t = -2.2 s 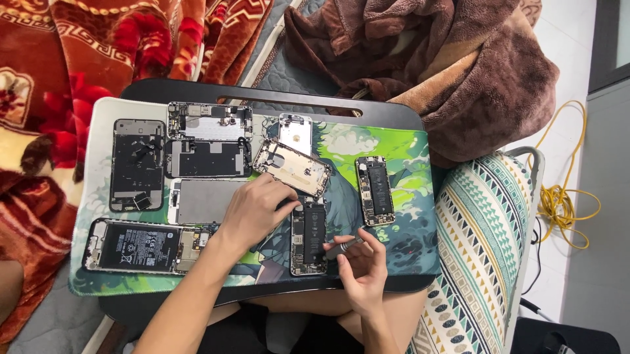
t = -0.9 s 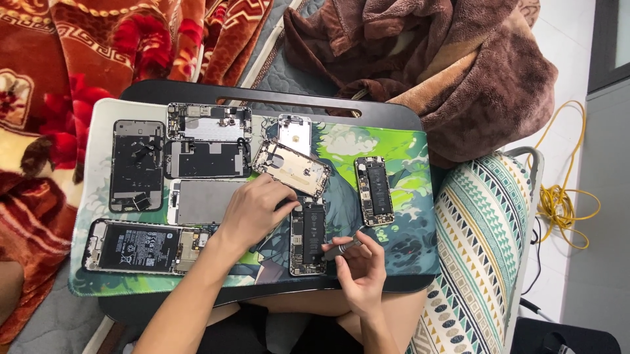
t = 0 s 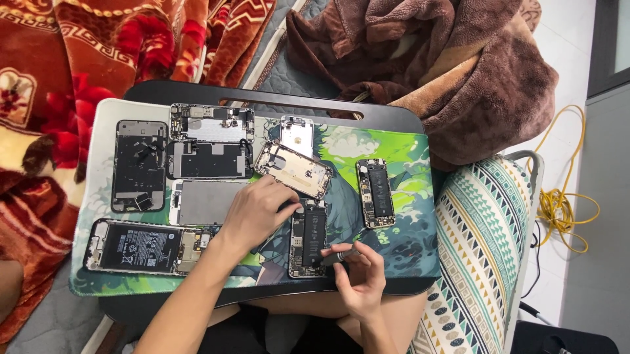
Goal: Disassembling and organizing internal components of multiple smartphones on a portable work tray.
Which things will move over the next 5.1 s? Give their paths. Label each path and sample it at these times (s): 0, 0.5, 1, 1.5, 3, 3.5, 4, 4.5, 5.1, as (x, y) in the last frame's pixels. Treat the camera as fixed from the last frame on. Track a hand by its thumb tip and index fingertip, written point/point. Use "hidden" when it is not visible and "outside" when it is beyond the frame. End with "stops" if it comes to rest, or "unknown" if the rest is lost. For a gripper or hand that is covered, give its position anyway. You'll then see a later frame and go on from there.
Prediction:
silver precision screwdriver: (338, 257) (337, 257) (337, 258) (336, 258) (351, 250) (357, 247) stops
left hand: (294, 205)/(292, 203) (294, 206)/(292, 203) (294, 206)/(292, 202) (294, 205)/(292, 202) (301, 229)/(299, 227) (321, 264)/(321, 256) stops
right hand: (334, 269)/(355, 244) (335, 270)/(355, 245) (334, 270)/(355, 245) (333, 271)/(354, 246) (346, 260)/(378, 238) (355, 258)/(386, 235) stops

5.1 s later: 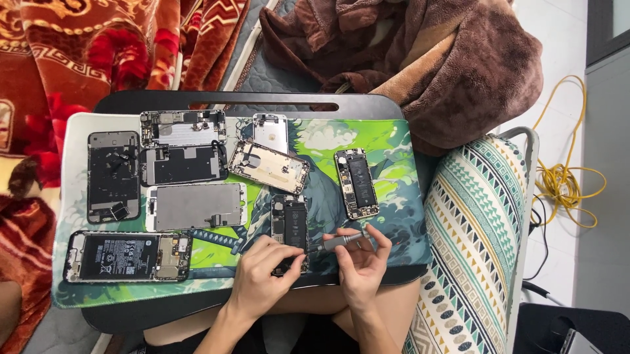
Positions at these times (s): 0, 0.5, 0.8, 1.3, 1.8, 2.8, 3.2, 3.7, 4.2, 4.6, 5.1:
silver precision screwdriver: (340, 241) (339, 241) (339, 241) (331, 248) (320, 250) (319, 254) (320, 252) (319, 252) (347, 253) (338, 255) (328, 259)
left hand: (297, 260)/(299, 252) (299, 260)/(301, 253) (300, 260)/(301, 253) (287, 258)/(288, 256) (278, 263)/(279, 260) (279, 259)/(281, 255) (282, 262)/(279, 255) (282, 264)/(281, 256) (283, 254)/(277, 236) stops
right hand: (338, 252)/(367, 228) (336, 253)/(365, 228) (339, 252)/(367, 226) (332, 257)/(365, 236) (320, 259)/(354, 237) (314, 266)/(355, 249) (315, 263)/(354, 243) (314, 264)/(354, 242) (341, 262)/(378, 239) (327, 264)/(356, 239) (323, 268)/(348, 248)

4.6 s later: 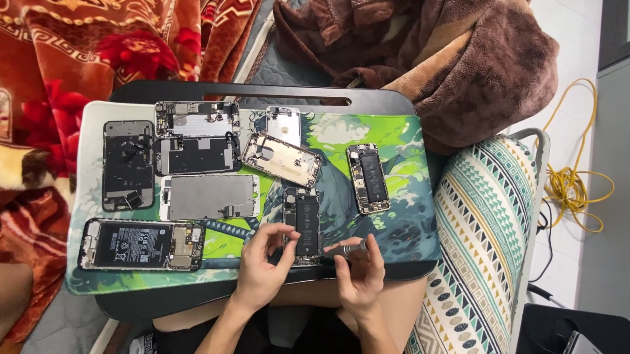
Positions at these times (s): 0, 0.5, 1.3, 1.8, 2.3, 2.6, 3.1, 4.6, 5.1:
silver precision screwdriver: (348, 252) (339, 256) (332, 260) (331, 264) (332, 263) (331, 263) (330, 264) (331, 264) (327, 267)
left hand: (293, 249)/(291, 230) (293, 247)/(291, 231) (294, 248)/(292, 231) (303, 247)/(305, 231) stops
right hand: (337, 260)/(367, 236) (332, 264)/(359, 245) (328, 266)/(345, 253) (327, 270)/(346, 258) (327, 269)/(346, 257) (326, 270)/(344, 258) (325, 269)/(344, 258) (331, 274)/(334, 263) (329, 281)/(321, 269)

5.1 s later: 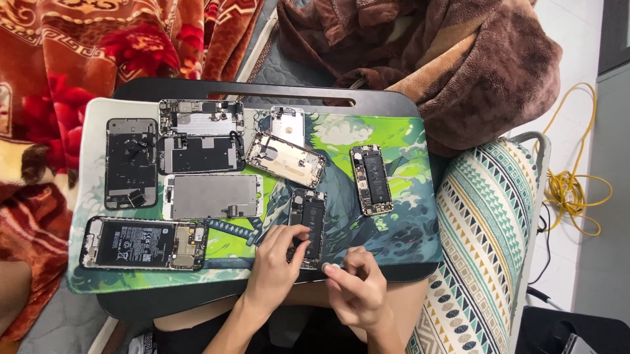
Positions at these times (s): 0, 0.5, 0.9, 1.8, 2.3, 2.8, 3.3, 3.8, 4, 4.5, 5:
silver precision screwdriver: (330, 267) (329, 267) (330, 267) (325, 275) (345, 157) (329, 158) (333, 155) (315, 158) stops
left hand: (304, 246)/(306, 231) (305, 247)/(307, 232) (304, 246)/(306, 230) (301, 248)/(302, 230) (296, 241)/(297, 230) (260, 158)/(264, 152) (257, 160)/(260, 154) (258, 163)/(260, 155) (258, 163)/(261, 156) (278, 175)/(280, 169) (278, 172)/(279, 171)
right hand: (331, 281)/(324, 269) (332, 285)/(328, 268) (327, 273)/(328, 264) (326, 283)/(331, 276) (341, 167)/(368, 140) (326, 163)/(353, 140) (333, 160)/(362, 141) (312, 165)/(338, 142) (312, 164)/(338, 142) (315, 167)/(341, 144) (316, 166)/(343, 143)

